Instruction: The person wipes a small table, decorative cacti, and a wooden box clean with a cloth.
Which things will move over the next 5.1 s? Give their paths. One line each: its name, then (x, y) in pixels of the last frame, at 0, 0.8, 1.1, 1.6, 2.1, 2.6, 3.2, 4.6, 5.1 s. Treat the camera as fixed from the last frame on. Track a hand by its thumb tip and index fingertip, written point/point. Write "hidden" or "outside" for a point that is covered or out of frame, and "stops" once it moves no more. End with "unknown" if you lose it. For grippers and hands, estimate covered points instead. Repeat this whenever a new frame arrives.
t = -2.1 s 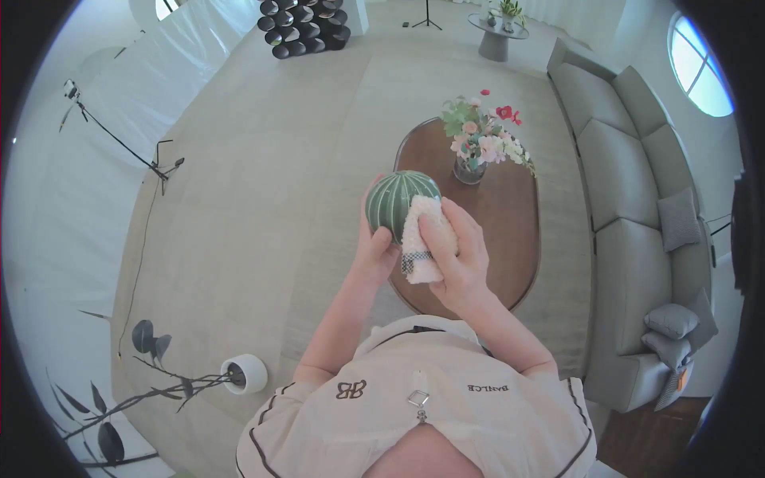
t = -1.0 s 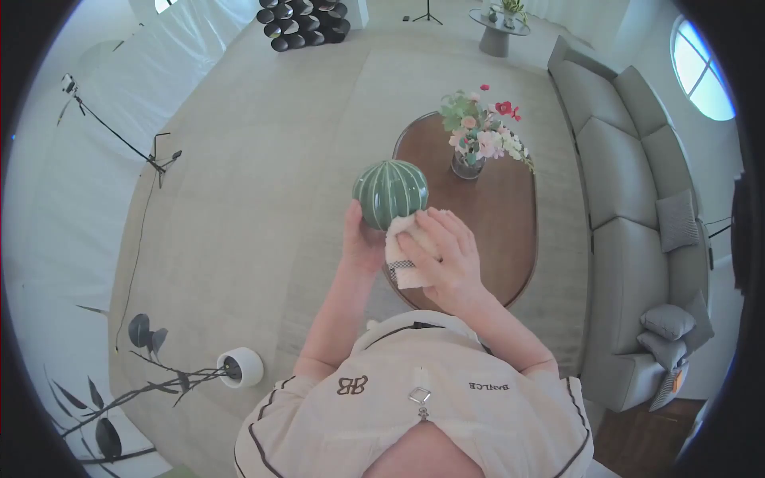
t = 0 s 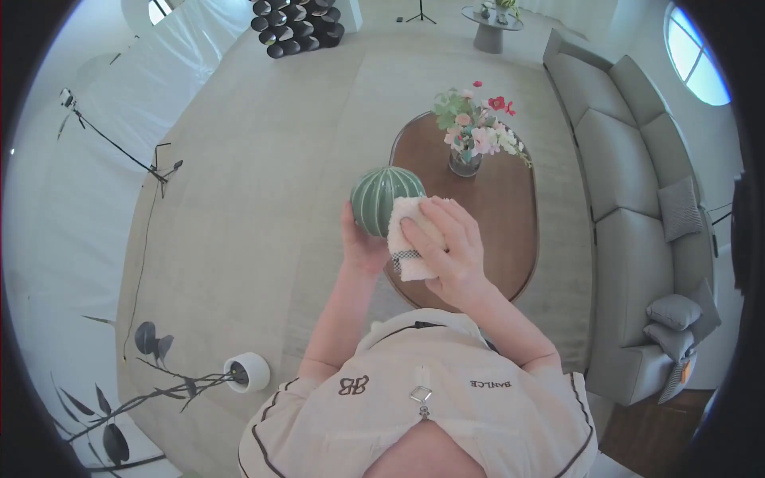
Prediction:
round green ceramic cactus: (386, 201) (374, 214) (370, 196) (408, 191) (402, 200) (398, 208) (393, 196) (440, 205) (481, 222)
white cloth with checked stripe: (414, 238) (419, 223) (406, 245) (457, 209) (422, 241) (441, 227) (406, 247) (494, 226) (509, 226)
left hand: (348, 196)/(394, 182) (329, 202)/(386, 184) (323, 193)/(389, 171) (370, 179)/(396, 161) (374, 212)/(404, 179) (362, 207)/(401, 184) (351, 196)/(413, 190) (414, 207)/(434, 184) (486, 242)/(472, 198)
right hand: (416, 242)/(408, 223) (425, 229)/(410, 206) (413, 246)/(401, 231) (456, 215)/(456, 184) (416, 249)/(423, 215) (440, 247)/(438, 205) (404, 255)/(401, 234) (491, 235)/(490, 213) (503, 228)/(500, 217)

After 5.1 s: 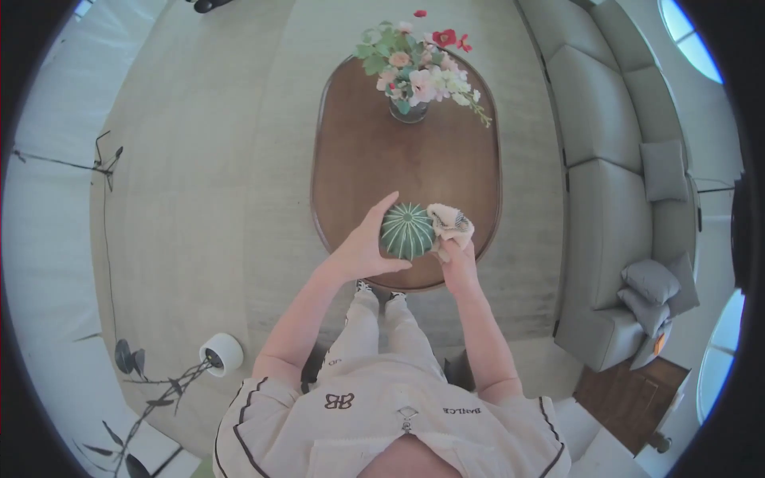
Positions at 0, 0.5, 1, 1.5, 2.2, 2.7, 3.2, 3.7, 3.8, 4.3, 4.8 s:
round green ceramic cactus: (406, 231) (405, 200) (408, 201) (410, 202) (401, 204) stops
white cloth with checked stripe: (451, 226) (449, 231) (448, 245) (448, 241) (457, 253) (477, 360) (554, 396) (578, 412) (580, 420) (571, 447) (603, 456)
left hand: (411, 262)/(394, 195) (411, 216)/(397, 184) (412, 213)/(401, 187) (413, 213)/(404, 189) (398, 223)/(381, 199) (374, 265)/(365, 263) (480, 318)/(474, 314) (578, 326)/(575, 312) (593, 331)/(589, 319) (610, 401)/(606, 395) (614, 430)/(612, 424)
right hand: (441, 232)/(439, 211) (448, 229)/(452, 223) (446, 243)/(449, 239) (445, 241)/(448, 235) (454, 252)/(458, 247) (477, 359)/(480, 354) (556, 395)/(560, 390) (583, 410)/(580, 409) (584, 417)/(582, 417) (574, 445)/(571, 446) (605, 455)/(604, 455)

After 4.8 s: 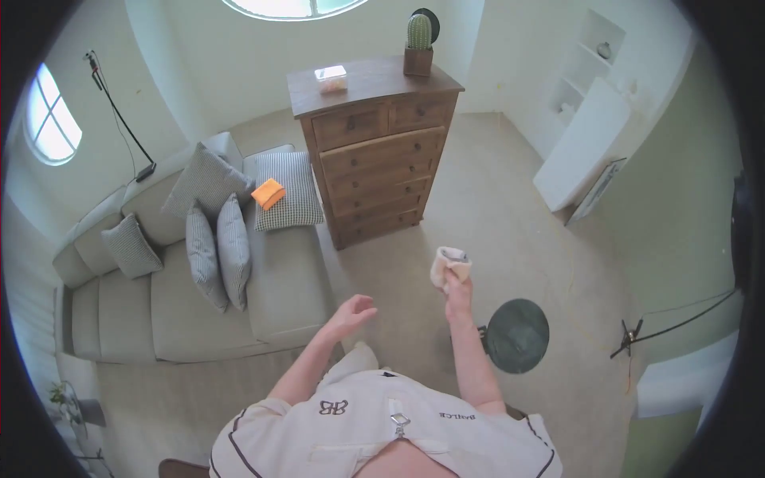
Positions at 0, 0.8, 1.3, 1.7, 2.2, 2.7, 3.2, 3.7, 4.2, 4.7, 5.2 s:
white cloth with checked stripe: (449, 265) (467, 101) (438, 57) (420, 56) (423, 45) (419, 55) (417, 56) (418, 36) (389, 51) (387, 46) (429, 36)
tall green ceramic cactus: (418, 32) (418, 32) (417, 34) (400, 36) (404, 28) (400, 30) (392, 28) (391, 27) (376, 26) (360, 51) (348, 63)
dark artificial leaf: (428, 23) (428, 23) (426, 24) (404, 22) (401, 19) (401, 19) (401, 19) (401, 19) (387, 54) (387, 49) (428, 41)
left hand: (375, 308)/(372, 302) (407, 71)/(400, 71) (400, 42)/(405, 47) (390, 47)/(386, 51) (412, 39)/(383, 28) (412, 40)/(387, 33) (401, 31)/(380, 28) (402, 29)/(379, 26) (397, 26)/(363, 24) (383, 47)/(347, 50) (371, 56)/(335, 59)
right hand: (445, 266)/(449, 258) (462, 100)/(465, 99) (433, 58)/(432, 58) (416, 56)/(414, 55) (421, 45)/(419, 44) (417, 51)/(414, 53) (415, 54)/(412, 54) (417, 35)/(414, 34) (388, 48)/(386, 50) (387, 47)/(384, 46) (428, 33)/(424, 33)

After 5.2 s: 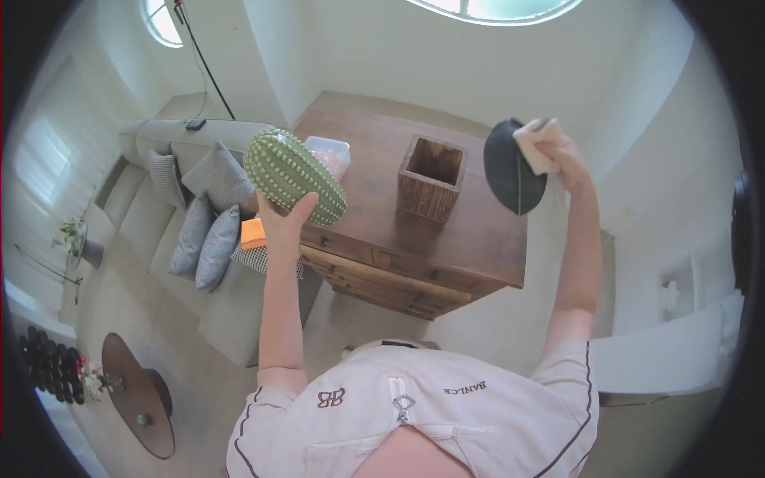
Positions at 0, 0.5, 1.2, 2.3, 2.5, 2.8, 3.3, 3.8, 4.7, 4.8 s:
white cloth with checked stripe: (537, 145) (512, 182) (506, 178) (487, 161) (481, 160) (480, 155) (494, 204) (367, 314) (196, 452) (211, 463)
tall green ceramic cactus: (295, 177) (348, 168) (374, 168) (362, 173) stops
square wooden box: (430, 179) (430, 179) (430, 179) (430, 179) (430, 179) (440, 181) (438, 253) (294, 394) (200, 456) (204, 454)
dark artificial leaf: (514, 166) (493, 205) (489, 205) (497, 205) stops
left hand: (316, 191)/(273, 166) (366, 187)/(332, 159) (389, 176)/(350, 141) (394, 198)/(390, 158) (412, 204)/(396, 165) (424, 207)/(407, 174) (432, 310)/(430, 266) (314, 427)/(256, 375) outside/(183, 436) (209, 477)/(190, 439)
right hand: (535, 140)/(534, 132) (509, 178)/(511, 170) (501, 173)/(503, 167) (490, 159)/(487, 162) (482, 158)/(472, 158) (476, 156)/(463, 156) (497, 217)/(460, 203) (363, 330)/(335, 311) (202, 448)/(178, 439) (218, 463)/(195, 453)

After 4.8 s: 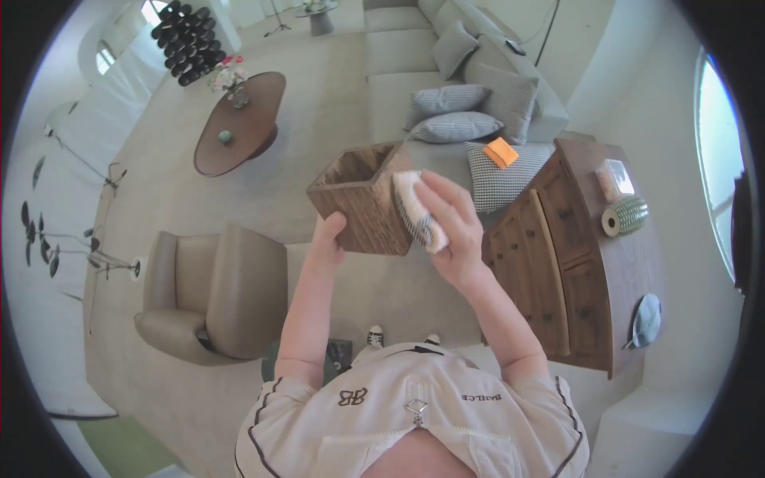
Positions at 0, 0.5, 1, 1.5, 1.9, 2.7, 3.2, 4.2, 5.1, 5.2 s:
white cloth with checked stripe: (418, 210) (450, 232) (418, 246) (421, 200) (423, 188) (409, 192) (367, 264) (446, 212) (459, 206) (448, 212)
square wooden box: (362, 198) (386, 230) (365, 218) (354, 211) (356, 226) (343, 225) (341, 214) (384, 214) (384, 230) (381, 229)
left hand: (340, 214)/(355, 177) (369, 246)/(368, 203) (371, 228)/(331, 181) (369, 238)/(302, 183) (319, 233)/(307, 199) (324, 250)/(329, 189) (310, 220)/(334, 199) (381, 235)/(345, 174) (353, 247)/(378, 207) (356, 249)/(375, 201)
right hand: (429, 218)/(420, 186) (470, 243)/(457, 208) (433, 266)/(431, 224) (409, 215)/(425, 184) (417, 195)/(421, 174) (407, 202)/(406, 180) (390, 300)/(366, 258) (439, 223)/(446, 187) (454, 214)/(455, 188) (446, 222)/(455, 191)

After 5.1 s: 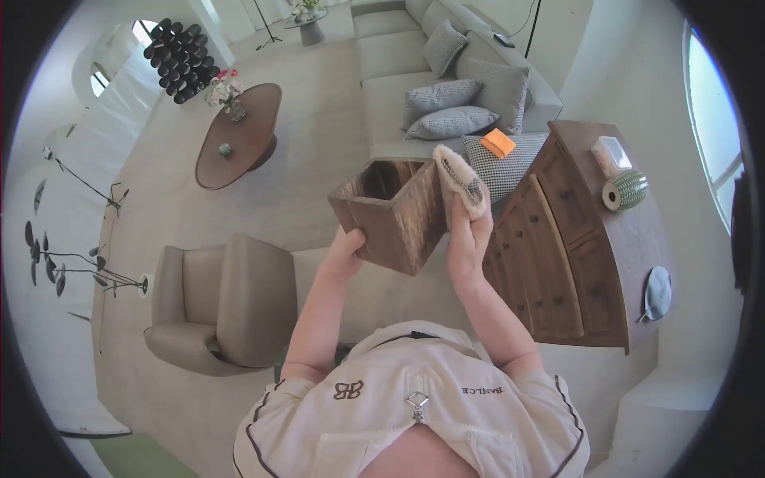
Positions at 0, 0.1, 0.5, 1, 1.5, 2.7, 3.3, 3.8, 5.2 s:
white cloth with checked stripe: (460, 182) (449, 186) (410, 229) (439, 211) (471, 174) (417, 226) (424, 225) (453, 182) (440, 190)
square wooden box: (390, 213) (387, 211) (375, 208) (385, 216) (413, 206) (374, 208) (379, 216) (400, 212) (387, 211)
left hand: (361, 228)/(383, 192) (364, 229)/(379, 186) (348, 215)/(373, 193) (346, 216)/(376, 196) (369, 212)/(363, 180) (352, 224)/(366, 187) (335, 210)/(372, 192) (386, 243)/(368, 179) (361, 231)/(385, 190)
right hand: (456, 189)/(455, 165) (449, 195)/(455, 165) (429, 265)/(410, 217) (445, 238)/(440, 196) (473, 185)/(466, 171) (425, 253)/(419, 210) (431, 267)/(417, 231) (461, 192)/(455, 164) (445, 208)/(445, 174)

